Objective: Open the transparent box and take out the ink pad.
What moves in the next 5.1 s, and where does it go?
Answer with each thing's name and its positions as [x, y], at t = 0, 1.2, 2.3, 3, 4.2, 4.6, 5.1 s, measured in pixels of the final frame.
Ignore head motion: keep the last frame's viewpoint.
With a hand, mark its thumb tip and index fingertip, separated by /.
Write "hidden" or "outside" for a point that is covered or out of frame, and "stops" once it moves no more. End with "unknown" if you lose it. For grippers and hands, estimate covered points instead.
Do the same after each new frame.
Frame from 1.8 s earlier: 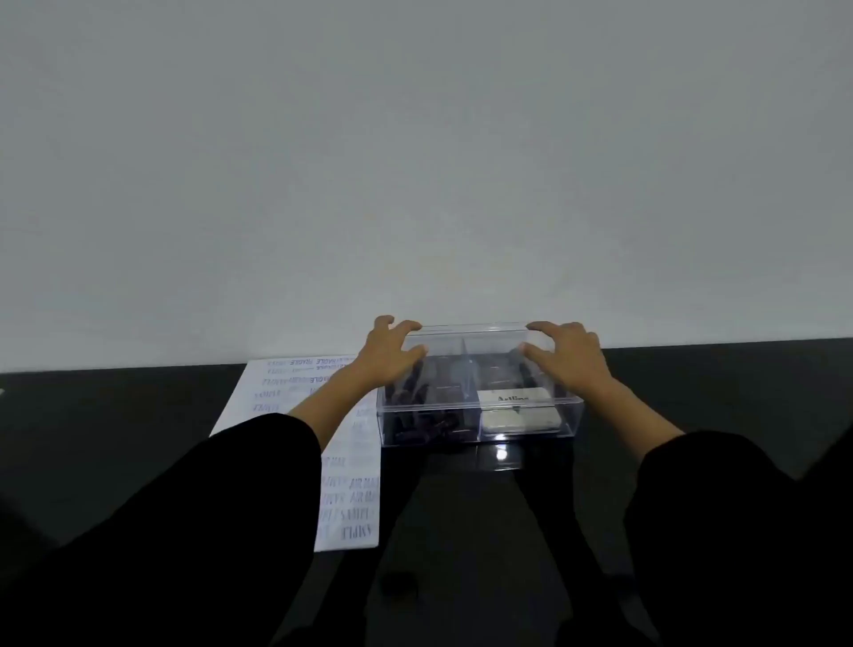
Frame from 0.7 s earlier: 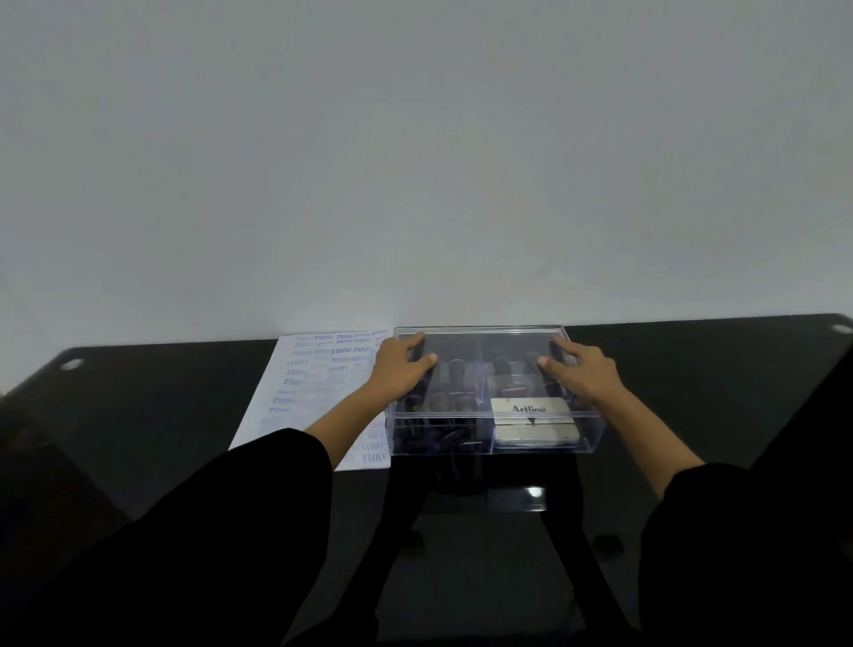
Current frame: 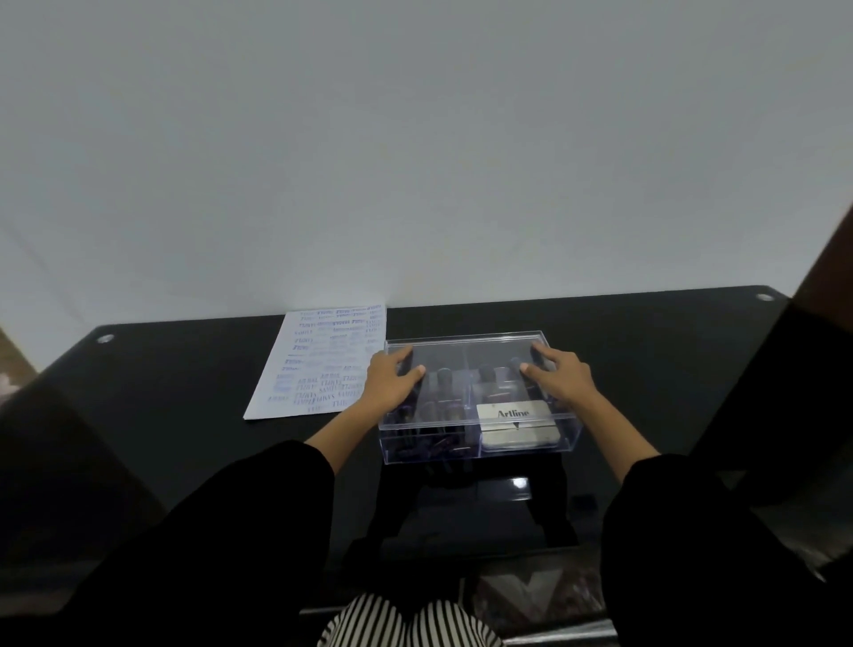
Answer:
transparent box lid: [473, 376] [471, 360] [455, 332] [457, 343] stops
left hand: [423, 367]/[409, 346] [415, 341]/[379, 317] [414, 322]/[386, 304] [420, 329]/[394, 316] [278, 339]/[282, 340] [277, 341]/[268, 339] [285, 328]/[286, 322]
right hand: [519, 363]/[533, 342] [517, 347]/[529, 347] [488, 321]/[505, 327] [494, 331]/[519, 325] [363, 332]/[379, 329] [362, 338]/[372, 340] [370, 343]/[376, 339]

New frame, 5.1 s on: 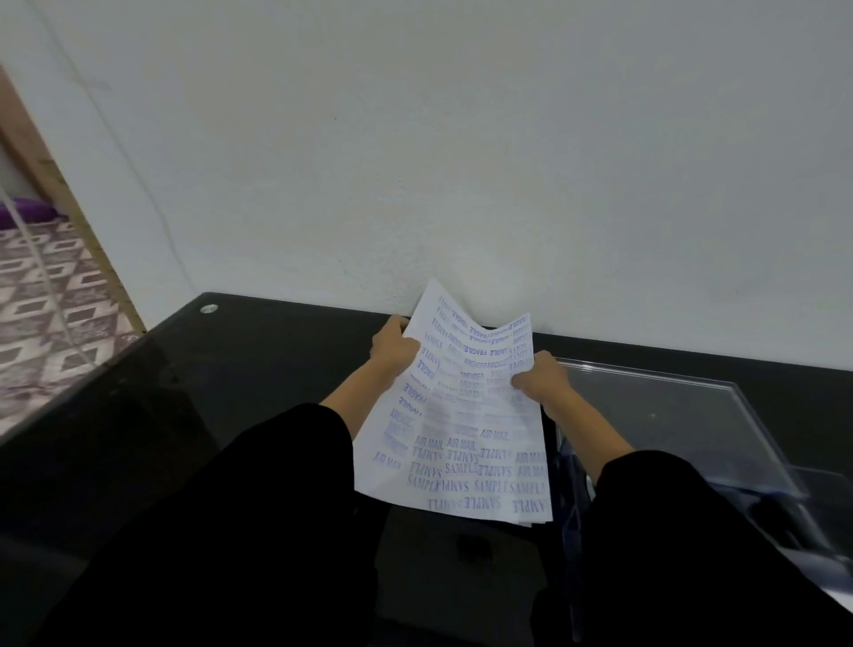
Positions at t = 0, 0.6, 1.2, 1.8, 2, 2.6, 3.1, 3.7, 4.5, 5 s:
stack of stamped white paper: [460, 414] [454, 460] [437, 579] [440, 595] [438, 598] [443, 567] stops
left hand: [410, 341]/[411, 332] [383, 360]/[378, 350] [363, 453]/[362, 446] [349, 460]/[355, 465] [344, 464]/[356, 450] [471, 442]/[475, 412] [742, 504]/[738, 480] [779, 585]/[769, 535] outside/[769, 522] outside/[767, 517]
right hand: [516, 381]/[521, 374] [544, 410]/[540, 401] [541, 506]/[547, 480] [504, 526]/[542, 454] [494, 525]/[538, 454] [620, 494]/[626, 436] [851, 586]/[845, 544] outside [846, 622]/[846, 580] [822, 598]/[822, 556]

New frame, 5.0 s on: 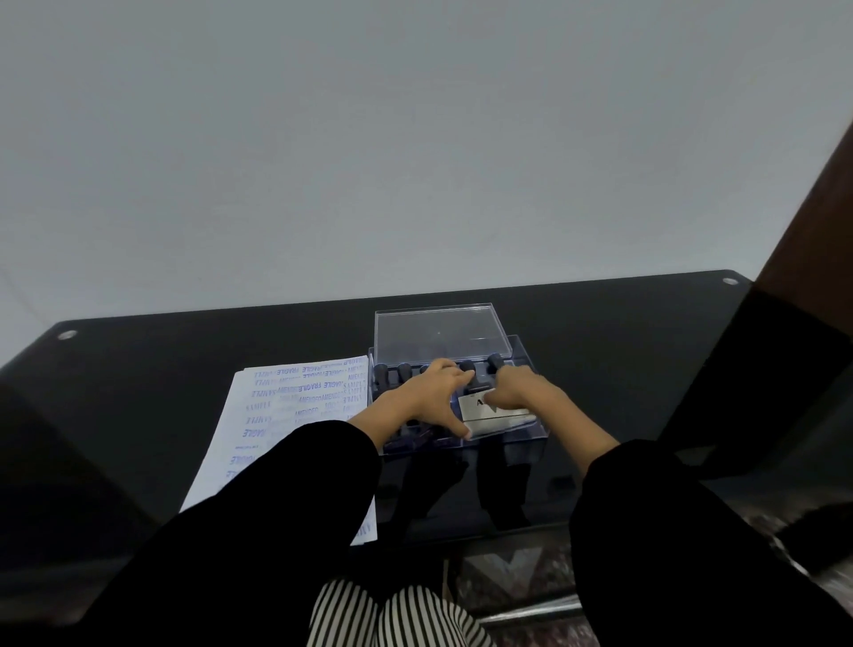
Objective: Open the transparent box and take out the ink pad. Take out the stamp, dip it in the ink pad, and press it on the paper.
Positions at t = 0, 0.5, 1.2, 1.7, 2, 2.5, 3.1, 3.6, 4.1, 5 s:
white Artline ink pad: [494, 412] [494, 400] [511, 400] [505, 476] [506, 489] [498, 489] [492, 478] [491, 473] stops
left hand: [472, 432]/[471, 365] [474, 429]/[471, 368] [496, 446]/[499, 362] [487, 515]/[499, 439] [489, 525]/[498, 454] [485, 505]/[486, 463] [464, 427]/[480, 421] [457, 413]/[479, 405] [462, 398]/[473, 389] [458, 345]/[461, 334]
right hand: [487, 392]/[499, 377] [511, 384]/[504, 366] [538, 387]/[534, 364] [523, 464]/[518, 443] [527, 473]/[524, 449] [529, 454]/[523, 446] [537, 430]/[527, 432] [548, 424]/[531, 418] [542, 400]/[526, 395] [489, 354]/[497, 351]

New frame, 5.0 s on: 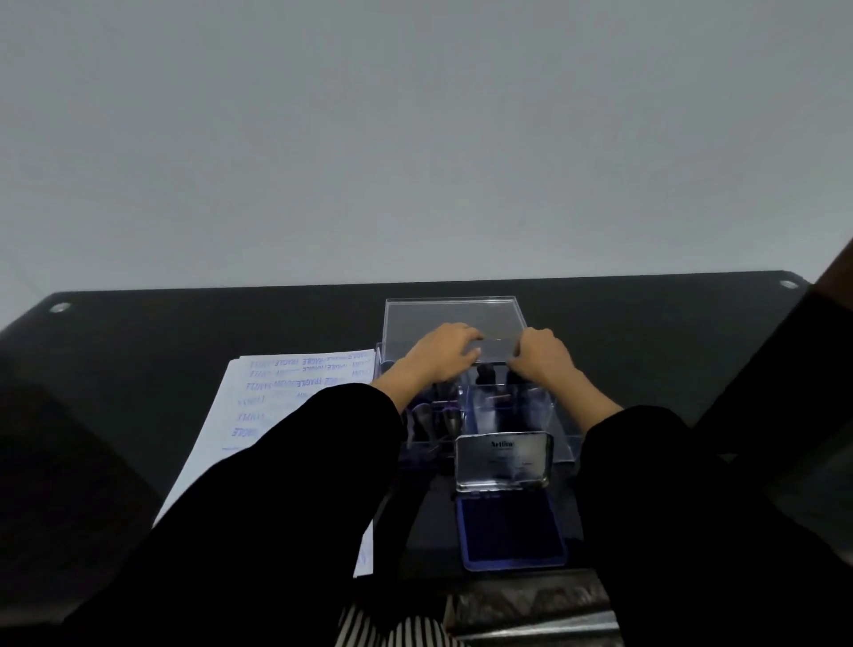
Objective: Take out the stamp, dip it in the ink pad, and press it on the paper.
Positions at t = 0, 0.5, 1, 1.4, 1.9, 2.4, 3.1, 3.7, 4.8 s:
black stamp with blue top: [517, 355] [515, 366] [531, 356] [509, 452] [507, 497] [500, 497] [497, 499] [498, 499] [472, 452]
left hand: [477, 347]/[480, 333] [479, 347]/[477, 330] [479, 360]/[484, 347] [475, 447]/[491, 424] [457, 544]/[446, 492] [484, 580]/[454, 489] [487, 575]/[455, 487] [487, 576]/[455, 486] [360, 448]/[363, 426]
right hand: [511, 358]/[520, 355] [519, 368]/[524, 351] [522, 355]/[531, 329] [499, 465]/[506, 433] [493, 516]/[500, 486] [498, 512]/[499, 487] [509, 525]/[495, 489] [506, 521]/[496, 488] [449, 464]/[451, 442]

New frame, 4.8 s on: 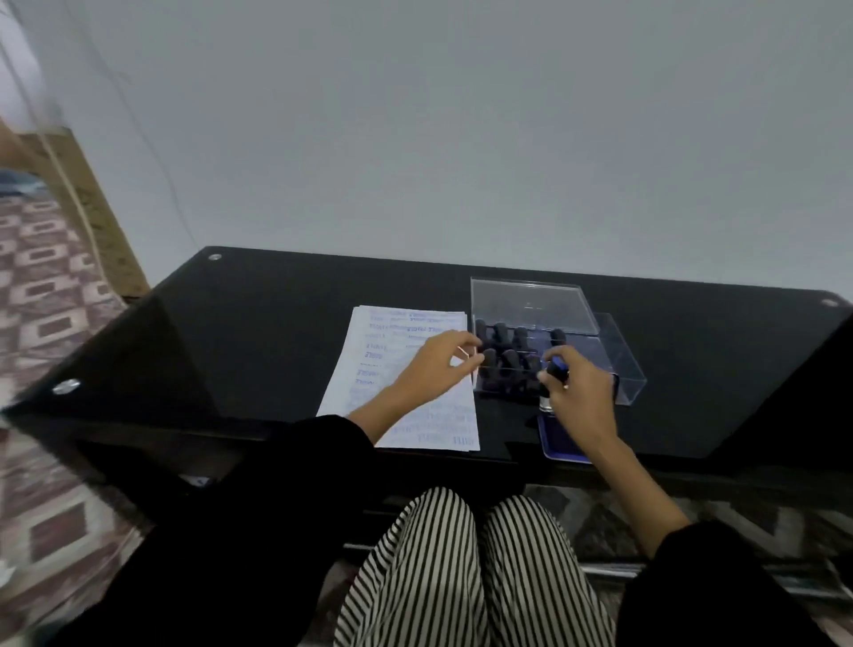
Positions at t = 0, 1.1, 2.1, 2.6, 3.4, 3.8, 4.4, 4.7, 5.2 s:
black stamp with blue top: [556, 374] [359, 289] [359, 300] [359, 299] [380, 285] [379, 292] [478, 268] [560, 285] [600, 317]
left hand: [481, 356]/[478, 346] [364, 331]/[358, 313] [365, 331]/[357, 312] [365, 331]/[358, 313] [365, 332]/[357, 314] [365, 333]/[357, 315] [416, 307]/[414, 290] [514, 298]/[513, 283] [583, 339]/[575, 306]
right hand: [542, 375]/[544, 361] [352, 289]/[353, 279] [357, 297]/[356, 290] [356, 296]/[356, 288] [370, 287]/[373, 277] [372, 292]/[373, 282] [468, 269]/[470, 256] [546, 287]/[556, 268] [586, 323]/[601, 307]

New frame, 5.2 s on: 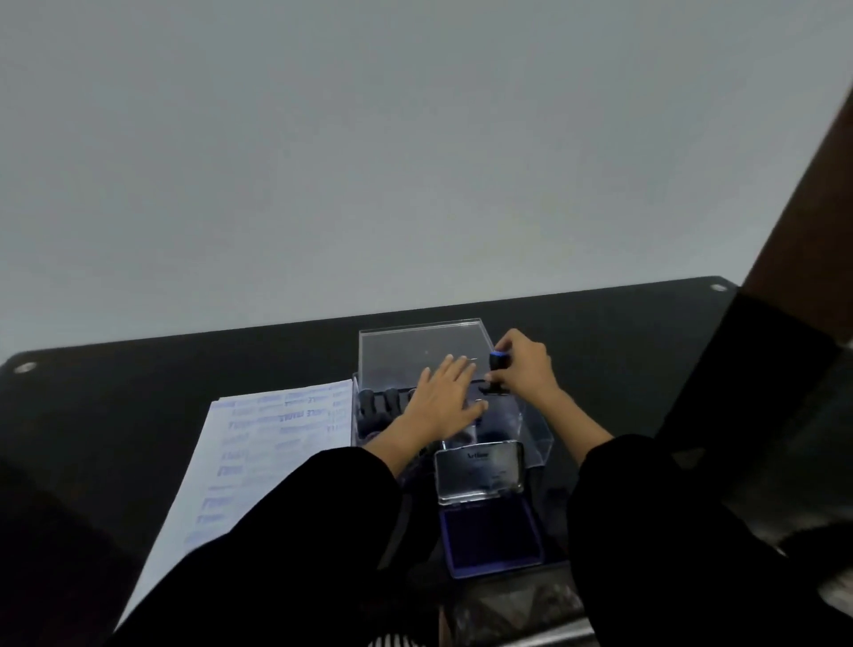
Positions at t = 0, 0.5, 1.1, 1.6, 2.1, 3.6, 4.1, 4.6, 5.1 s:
black stamp with blue top: [498, 368] [492, 385] [489, 391] hidden hidden [493, 424] stops
black stamp with blue top: [460, 397] [460, 397] [460, 397] [464, 395] [464, 380] [479, 527] stops
left hand: [484, 400]/[471, 358] [473, 403]/[454, 363] [470, 403]/[453, 364] [474, 409]/[452, 361] [464, 404]/[442, 355] [468, 595]/[430, 502] [469, 576]/[434, 503] [468, 575]/[436, 506] [470, 579]/[437, 518]
right hand: [486, 378]/[498, 356] [496, 385]/[500, 374] [493, 385]/[499, 373] [456, 392]/[473, 390] [456, 377]/[465, 368] [467, 544]/[477, 523] [464, 537]/[466, 514] stops

